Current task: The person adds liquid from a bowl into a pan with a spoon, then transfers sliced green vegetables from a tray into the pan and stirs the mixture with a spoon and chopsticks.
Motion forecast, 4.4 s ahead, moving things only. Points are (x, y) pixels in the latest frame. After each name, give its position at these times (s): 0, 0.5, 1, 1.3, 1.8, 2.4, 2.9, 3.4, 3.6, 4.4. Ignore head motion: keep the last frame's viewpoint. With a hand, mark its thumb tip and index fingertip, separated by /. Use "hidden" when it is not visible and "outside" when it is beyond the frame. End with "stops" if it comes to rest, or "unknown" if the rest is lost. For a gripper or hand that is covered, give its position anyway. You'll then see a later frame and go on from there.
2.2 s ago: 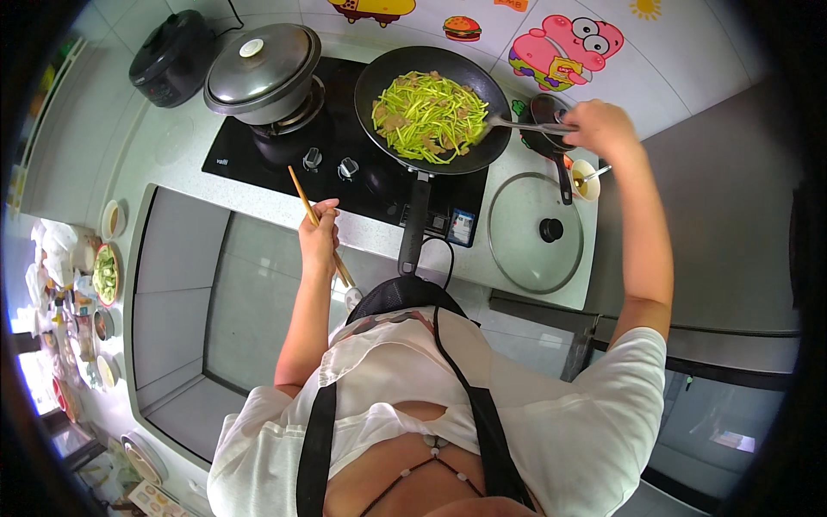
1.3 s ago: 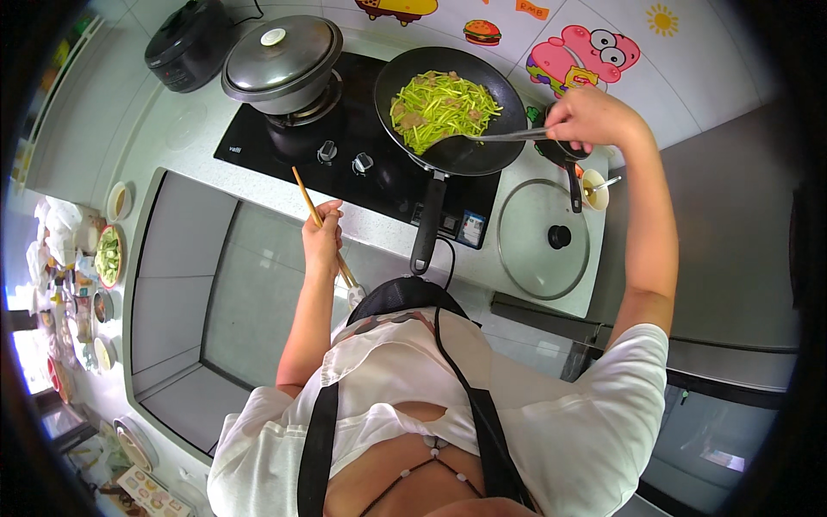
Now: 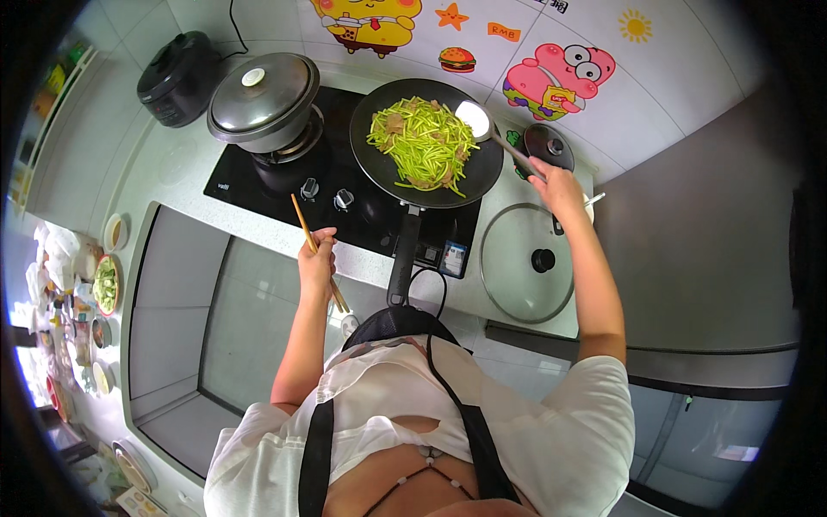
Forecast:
metal spatula: (504, 145) (480, 152) (508, 163) (458, 180) (479, 145) (474, 144) (478, 147) (502, 172) (473, 186) (457, 137)
sliced green vegetables and meat: (424, 142) (413, 152) (411, 152) (406, 150) (414, 148) (416, 145) (412, 158) (410, 157) stops
right hand: (532, 180)/(533, 159) (522, 191)/(522, 167) (550, 182)/(546, 166) (492, 197)/(487, 190) (522, 186)/(524, 164) (498, 176)/(501, 157) (532, 192)/(530, 167) (549, 187)/(547, 180) (508, 200)/(506, 206) (504, 180)/(508, 164)

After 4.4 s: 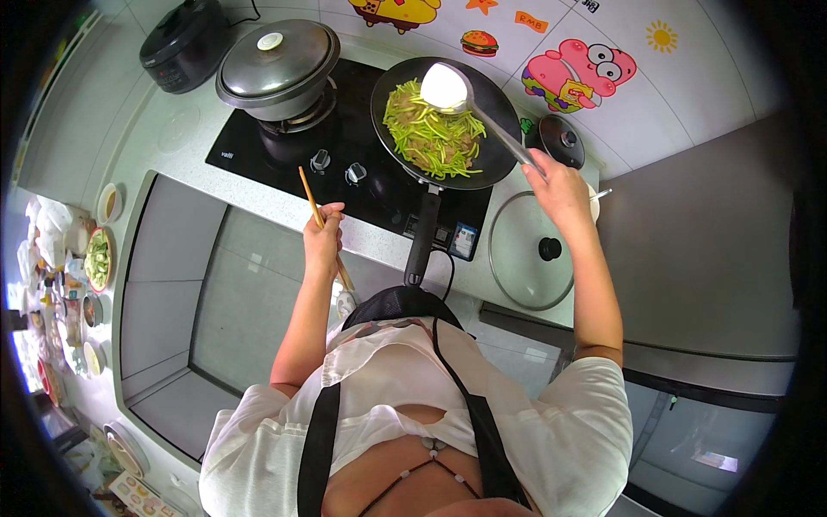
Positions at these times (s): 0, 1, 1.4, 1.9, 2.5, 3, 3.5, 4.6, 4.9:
metal spatula: (485, 120) (512, 133) (481, 137) (453, 131) (499, 137) (479, 166) (523, 180) (514, 149) (513, 156)
sliced green vegetables and meat: (432, 132) (445, 127) (439, 131) (439, 135) (445, 138) (452, 141) (447, 142) stops
right hand: (528, 168)/(533, 153) (545, 179)/(542, 158) (506, 196)/(509, 173) (487, 173)/(484, 156) (517, 176)/(522, 170) (531, 203)/(533, 189) (567, 222)/(574, 212) (530, 197)/(537, 182) (548, 204)/(551, 192)

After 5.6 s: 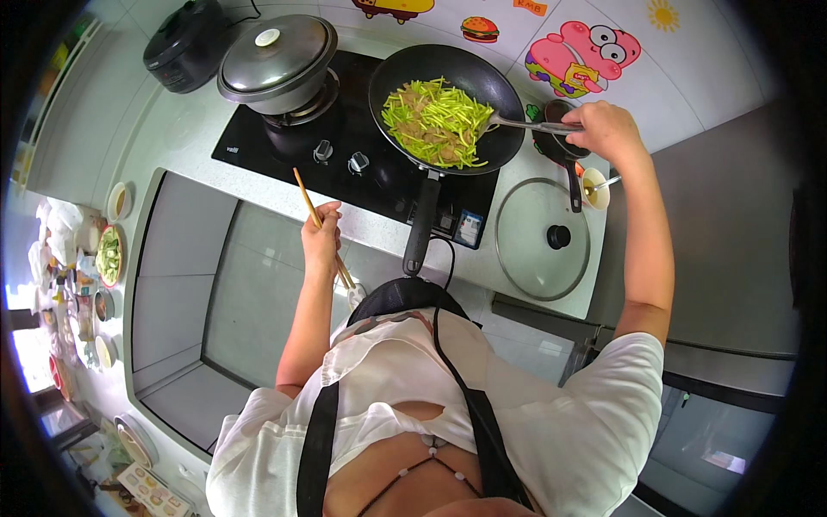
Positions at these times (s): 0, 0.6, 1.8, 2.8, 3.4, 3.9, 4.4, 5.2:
metal spatula: (521, 124) (500, 133) (498, 130) (503, 116) (520, 145) (495, 118) (477, 125) (532, 106)
pair of wooden chopsticks: (322, 229) (319, 227) (325, 220) (327, 219) (324, 223) (326, 219) (326, 218) (334, 218)
left hand: (334, 213)/(338, 206) (330, 211)/(334, 204) (339, 203)/(343, 196) (340, 203)/(343, 195) (337, 206)/(340, 199) (339, 203)/(342, 195) (339, 202)/(344, 195) (346, 201)/(350, 195)
right hand: (581, 140)/(575, 123) (567, 140)/(568, 134) (545, 160)/(546, 136) (544, 161)/(540, 135) (561, 164)/(558, 156) (534, 159)/(535, 134) (528, 174)/(524, 147) (568, 153)/(568, 131)

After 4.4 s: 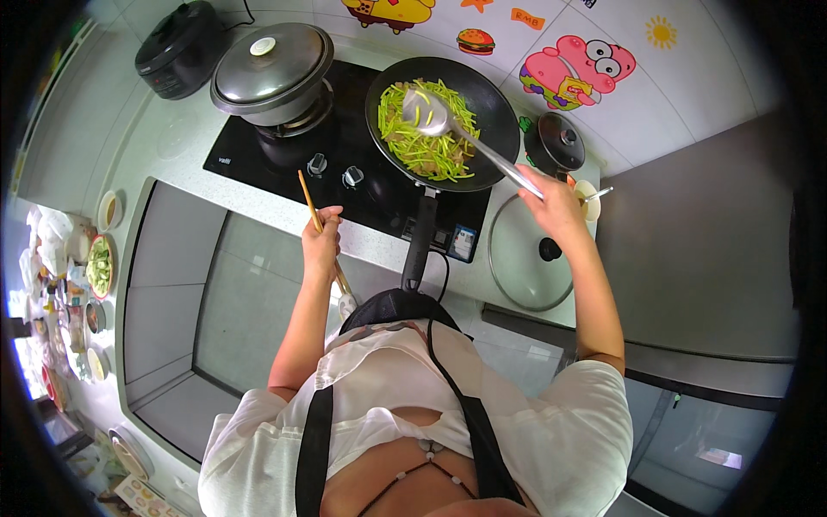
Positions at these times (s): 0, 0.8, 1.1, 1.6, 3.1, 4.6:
metal spatula: (476, 143) (530, 124) (491, 132) (462, 108) (530, 178) (492, 98)
pair of wooden chopsticks: (322, 234) (330, 233) (325, 236) (321, 236) (345, 233) (313, 253)
sliced green vegetables and meat: (428, 133) (438, 127) (432, 133) (432, 131) (447, 144) (431, 131)
left hand: (336, 217)/(340, 211) (343, 217)/(347, 210) (337, 218)/(341, 211) (335, 219)/(339, 211) (362, 218)/(366, 211) (325, 236)/(328, 227)
right hand: (524, 193)/(521, 167) (563, 171)/(564, 150) (531, 177)/(529, 155) (485, 147)/(485, 127) (587, 225)/(577, 202) (539, 101)/(537, 101)

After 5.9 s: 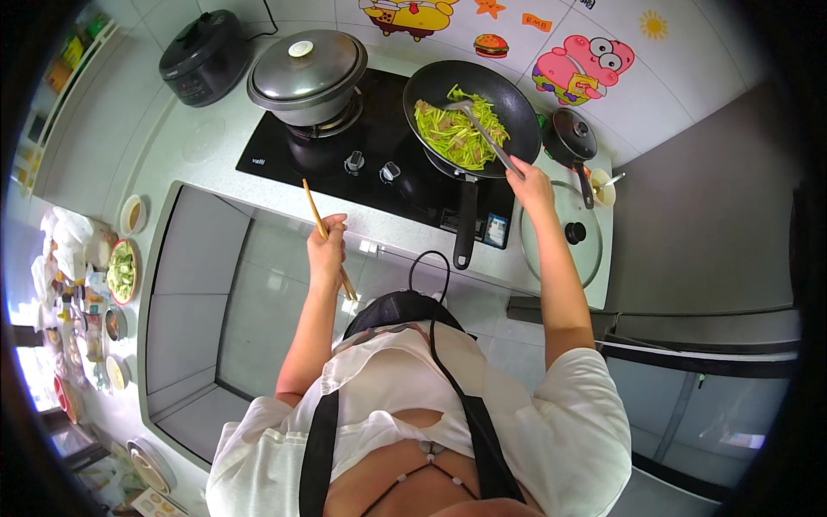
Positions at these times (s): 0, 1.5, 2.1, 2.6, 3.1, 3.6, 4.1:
metal spatula: (482, 132) (494, 171) (537, 169) (536, 144) (539, 147) (498, 133) (506, 106)
pair of wooden chopsticks: (328, 242) (323, 245) (331, 236) (330, 224) (341, 218) stops
sliced green vegetables and meat: (461, 129) (458, 132) (457, 128) (463, 123) (467, 121) (472, 115) (471, 125)
left hand: (341, 226)/(344, 218) (336, 229)/(340, 223) (345, 221)/(349, 214) (344, 206)/(347, 201) (355, 201)/(358, 197) (359, 201)/(362, 196) (356, 208)/(359, 201)
right hand: (509, 170)/(513, 155) (532, 220)/(533, 197) (598, 189)/(594, 176) (598, 158)/(591, 147) (585, 165)/(585, 155) (546, 132)/(541, 122) (549, 101)/(544, 104)

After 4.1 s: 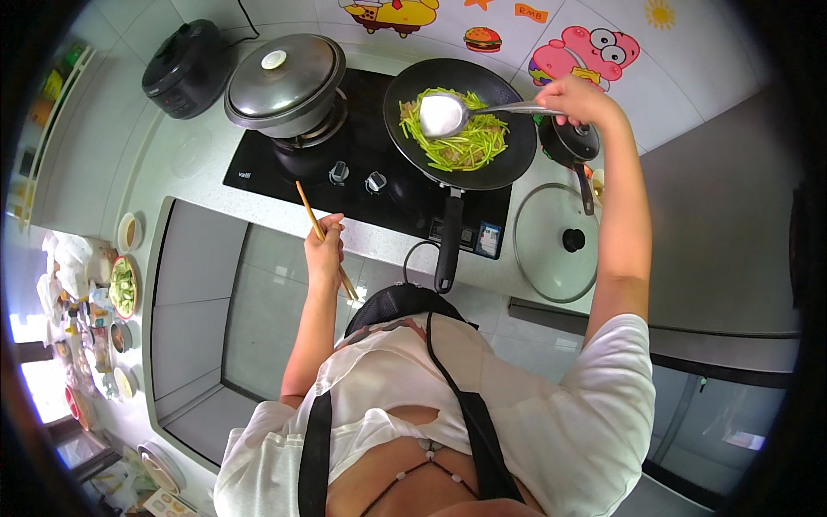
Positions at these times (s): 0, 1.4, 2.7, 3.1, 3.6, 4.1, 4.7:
metal spatula: (494, 110) (499, 103) (517, 153) (486, 124) (472, 159) (537, 170) (501, 162)
right hand: (540, 103)/(536, 106) (542, 150)/(530, 127) (528, 214)/(534, 187) (503, 174)/(503, 147) (529, 210)/(520, 191) (600, 221)/(598, 205) (557, 182)/(559, 181)

